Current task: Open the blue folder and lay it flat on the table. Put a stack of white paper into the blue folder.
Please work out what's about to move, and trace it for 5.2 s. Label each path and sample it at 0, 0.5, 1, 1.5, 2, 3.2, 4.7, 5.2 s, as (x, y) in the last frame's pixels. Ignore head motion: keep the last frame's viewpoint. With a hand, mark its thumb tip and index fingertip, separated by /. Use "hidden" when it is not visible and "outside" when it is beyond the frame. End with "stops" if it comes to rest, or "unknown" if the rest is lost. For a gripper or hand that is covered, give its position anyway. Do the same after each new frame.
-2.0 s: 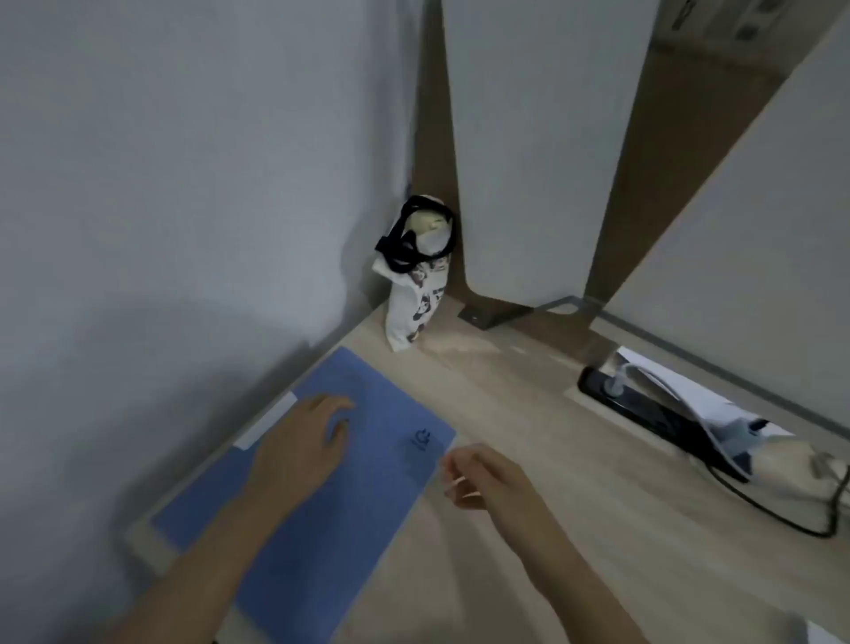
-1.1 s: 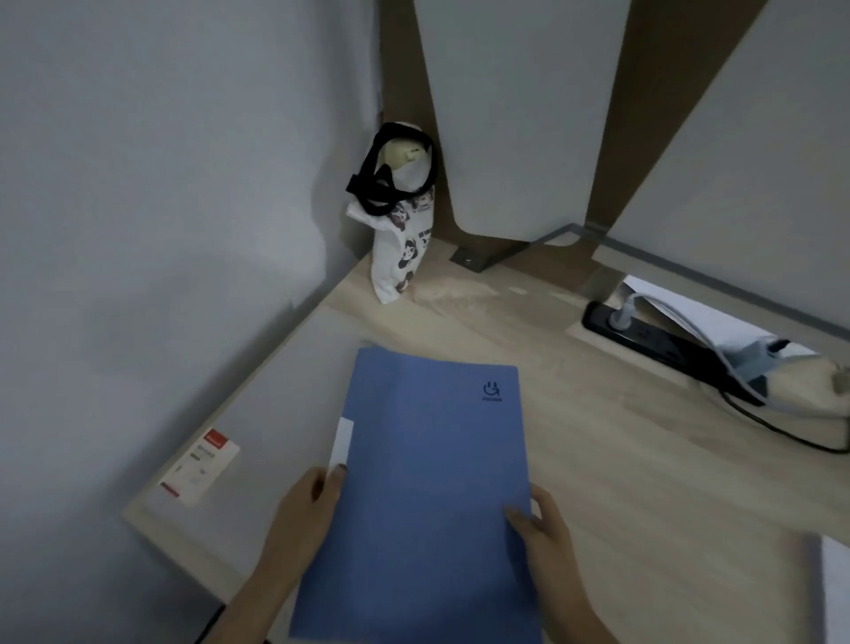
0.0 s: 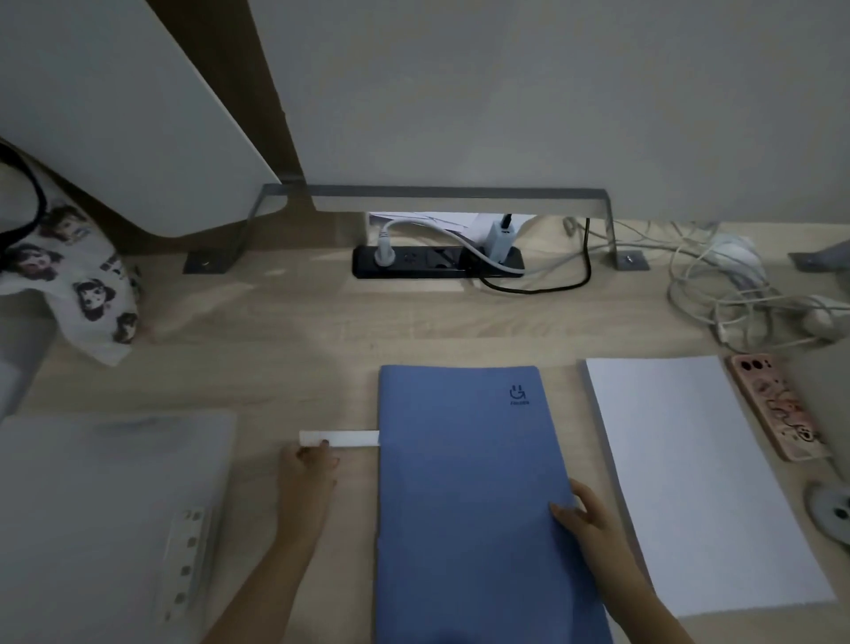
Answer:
blue folder: (478, 502) (482, 489) (456, 504) (399, 504) (396, 493) (388, 487) stops
left hand: (326, 440)/(325, 448) (422, 498)/(402, 460) (412, 449)/(418, 474) (236, 487)/(197, 433) (399, 478)/(390, 456) (444, 490)/(423, 444) (631, 468)/(651, 463) (660, 468)/(645, 450)
right hand: (550, 505)/(545, 482) (558, 479)/(556, 460) (405, 504)/(408, 452) (379, 569)/(401, 474) (414, 547)/(422, 504) (521, 541)/(522, 509) (656, 479)/(654, 450) (666, 480)/(656, 445)

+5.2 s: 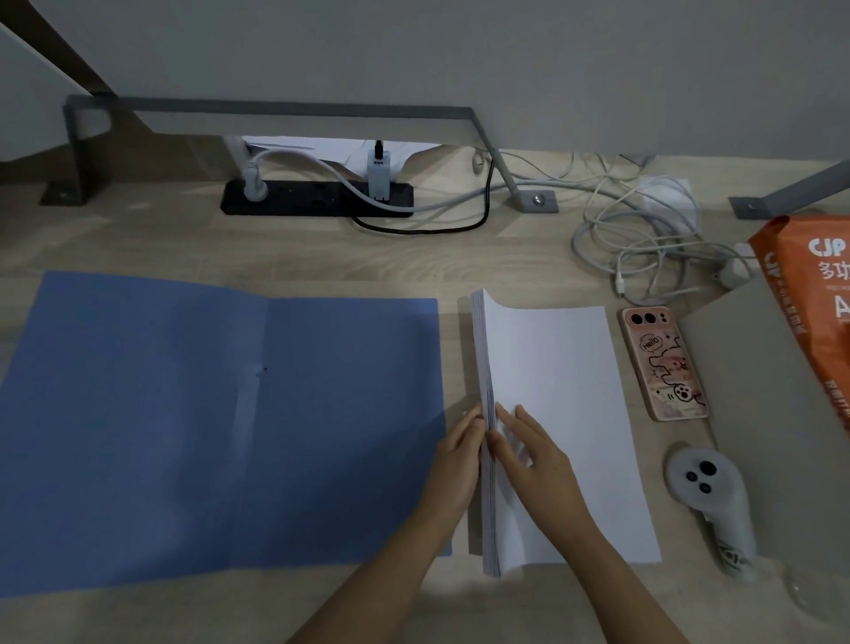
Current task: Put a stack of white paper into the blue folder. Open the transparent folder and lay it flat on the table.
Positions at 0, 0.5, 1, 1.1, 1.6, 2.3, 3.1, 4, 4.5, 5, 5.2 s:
blue folder: (239, 430) (239, 430) (239, 430) (239, 430) (239, 430) (239, 430) (228, 431) (284, 464) (369, 425) (360, 432) (331, 448)
thin stack of white paper: hidden hidden (542, 429) (548, 429) (535, 423) (343, 422) (345, 423) (350, 423) hidden hidden hidden
left hand: (484, 420)/(486, 403) (480, 418)/(489, 398) (505, 404)/(507, 409) (494, 402)/(479, 400) (471, 403)/(474, 382) (225, 441)/(233, 425) (144, 563)/(159, 567) (224, 526)/(241, 536) (251, 492)/(267, 507) (249, 498)/(267, 490) (216, 507)/(236, 503)
right hand: (489, 433)/(497, 397) (491, 432)/(495, 398) (494, 434)/(491, 402) (489, 435)/(493, 400) (543, 426)/(575, 384) (406, 456)/(400, 442) (393, 465)/(395, 444) (389, 467)/(388, 447) unknown

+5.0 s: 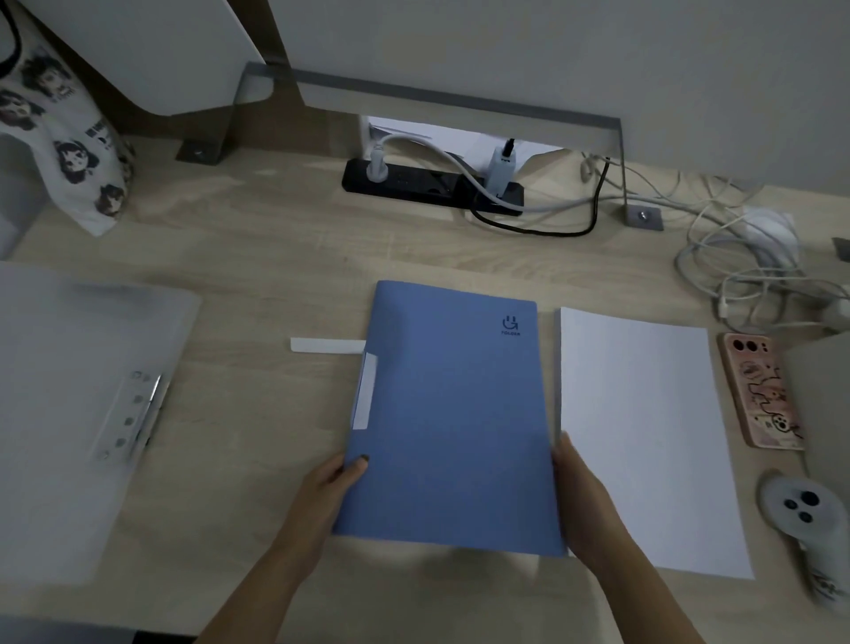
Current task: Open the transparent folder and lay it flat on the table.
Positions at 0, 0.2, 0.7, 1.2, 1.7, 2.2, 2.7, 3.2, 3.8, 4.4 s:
blue folder: (454, 416) (428, 427) (418, 448) (419, 458) (424, 462) (446, 449) (441, 449) (426, 454) (297, 411) (254, 408)
white label strip: (327, 345) (327, 345) (327, 345) (327, 345) (327, 345) (299, 369) (324, 386) (325, 394) (207, 361) (195, 383)
left hand: (370, 461)/(384, 456) (351, 463)/(357, 463) (310, 423)/(349, 436) (344, 412)/(346, 435) (341, 415)/(345, 447) (351, 386)/(308, 379) (345, 380)/(340, 402) (333, 394)/(330, 405) (241, 402)/(216, 366) (21, 408)/outside
right hand: (544, 436)/(512, 447) (520, 443)/(516, 428) (479, 462)/(478, 431) (483, 464)/(478, 440) (475, 451)/(474, 435) (502, 448)/(496, 430) (500, 445)/(494, 427) (478, 446)/(479, 427) (355, 409)/(363, 387) (191, 426)/(194, 397)

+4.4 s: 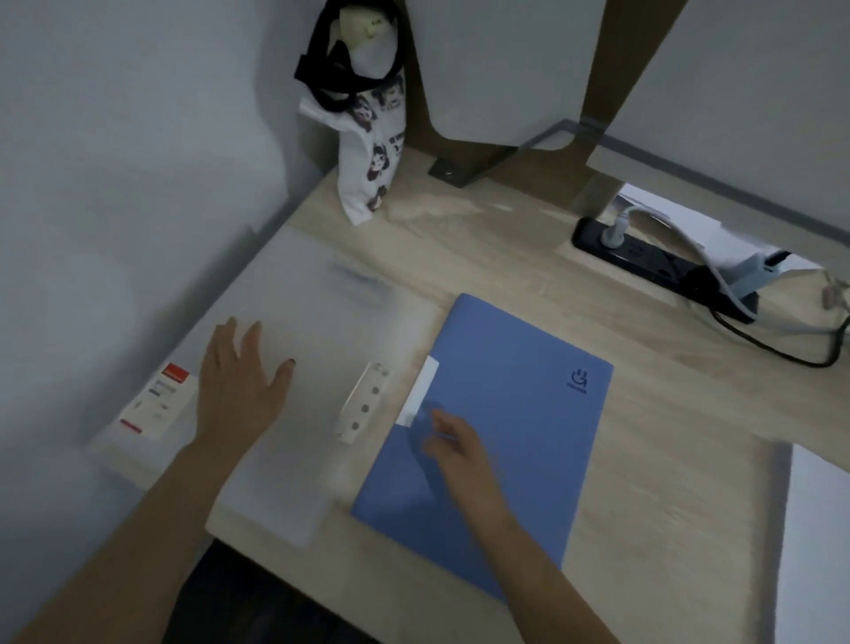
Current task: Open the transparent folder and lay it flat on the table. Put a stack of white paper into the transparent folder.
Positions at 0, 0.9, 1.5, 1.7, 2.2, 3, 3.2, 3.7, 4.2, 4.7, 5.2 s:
transparent folder with metal clips: (279, 385) (386, 373) (608, 509) (613, 511) (663, 529) (528, 459) (519, 459) (516, 454) (521, 453) (519, 457) (526, 451)
left hand: (288, 365)/(253, 328) (298, 321)/(297, 355) (573, 449)/(560, 453) (570, 469)/(539, 425) (728, 491)/(662, 421) (385, 359)/(395, 367) (355, 380)/(366, 388) (349, 390)/(361, 396) (365, 340)/(386, 360) (403, 292)/(388, 325) (578, 399)/(567, 373)
right hand: (429, 438)/(427, 407) (480, 421)/(512, 369) (718, 569)/(736, 540) (730, 572)/(747, 540) (810, 530)/(754, 471) (526, 481)/(546, 421) (530, 474)/(545, 425) (525, 467)/(541, 428) (531, 466)/(539, 430) (526, 471)/(536, 430) (599, 449)/(612, 418)

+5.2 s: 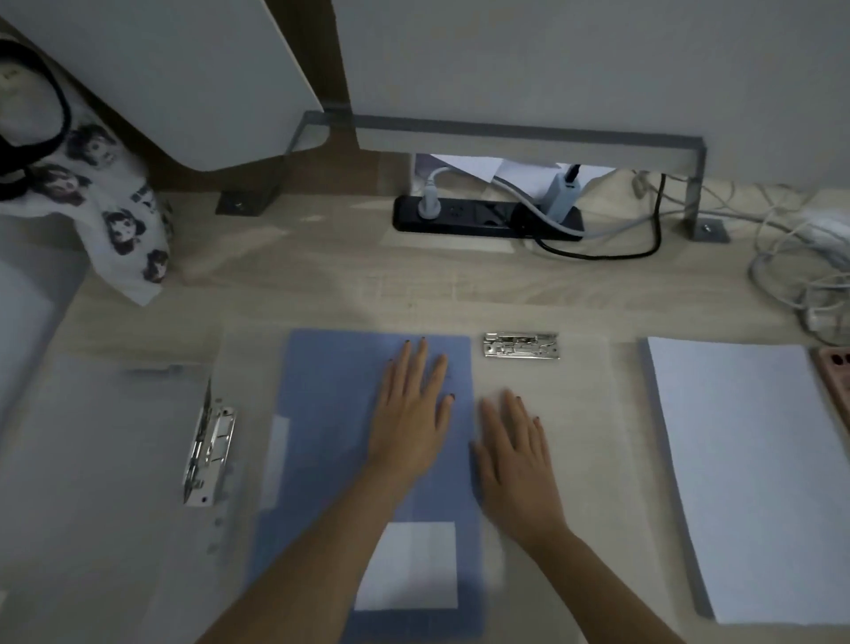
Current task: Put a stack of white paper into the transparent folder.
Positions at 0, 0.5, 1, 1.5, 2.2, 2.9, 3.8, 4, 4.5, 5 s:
thin stack of white paper: hidden hidden hidden hidden hidden hidden hidden hidden (821, 487) (788, 482)
left hand: (447, 390)/(435, 364) (462, 401)/(444, 358) (462, 399)/(444, 356) (462, 400)/(444, 357) (460, 393)/(442, 353) (682, 479)/(689, 457) (749, 467)/(731, 445) (753, 470)/(732, 442) (721, 471)/(724, 440) (715, 460)/(682, 453)
right hand: (477, 436)/(487, 393) (499, 374)/(511, 337) (487, 361)/(489, 332) (523, 329)/(521, 320) (579, 340)/(582, 333) (740, 482)/(724, 451) (752, 465)/(729, 446) (759, 465)/(736, 447) (752, 465)/(731, 442) (753, 462)/(719, 446)

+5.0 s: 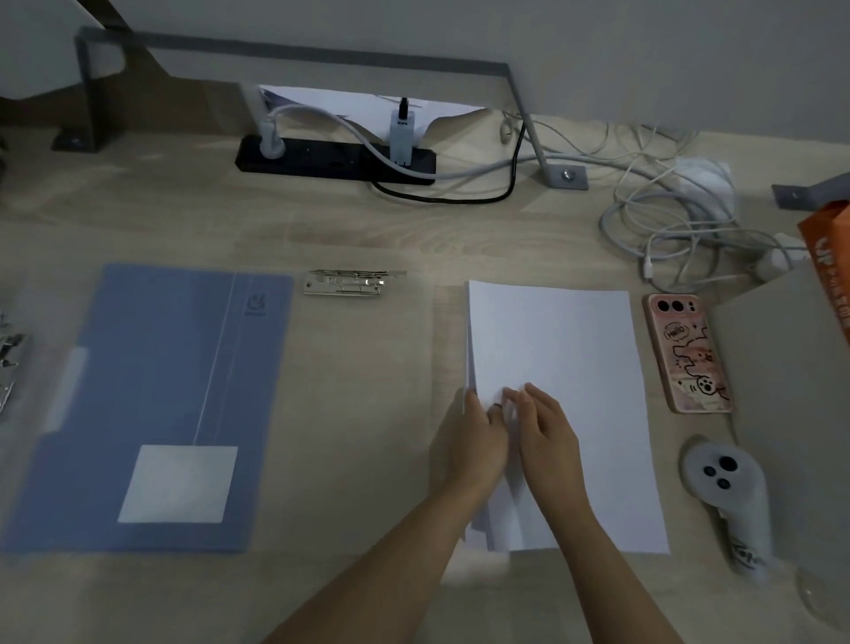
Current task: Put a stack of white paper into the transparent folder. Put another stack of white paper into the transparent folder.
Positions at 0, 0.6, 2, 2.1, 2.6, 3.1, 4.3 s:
thin stack of white paper: (560, 414) (427, 409) (315, 418) (314, 415) (312, 410) stops
left hand: (496, 394)/(483, 391) (349, 390)/(346, 364) (234, 395)/(229, 407) (230, 392)/(226, 408) (228, 385)/(225, 396) (231, 385)/(225, 396) (277, 404)/(274, 356)
right hand: (524, 394)/(513, 383) (523, 388)/(511, 386) (404, 398)/(396, 412) (404, 394)/(394, 403) (405, 384)/(399, 392) (408, 384)/(405, 390) (410, 378)/(418, 339)

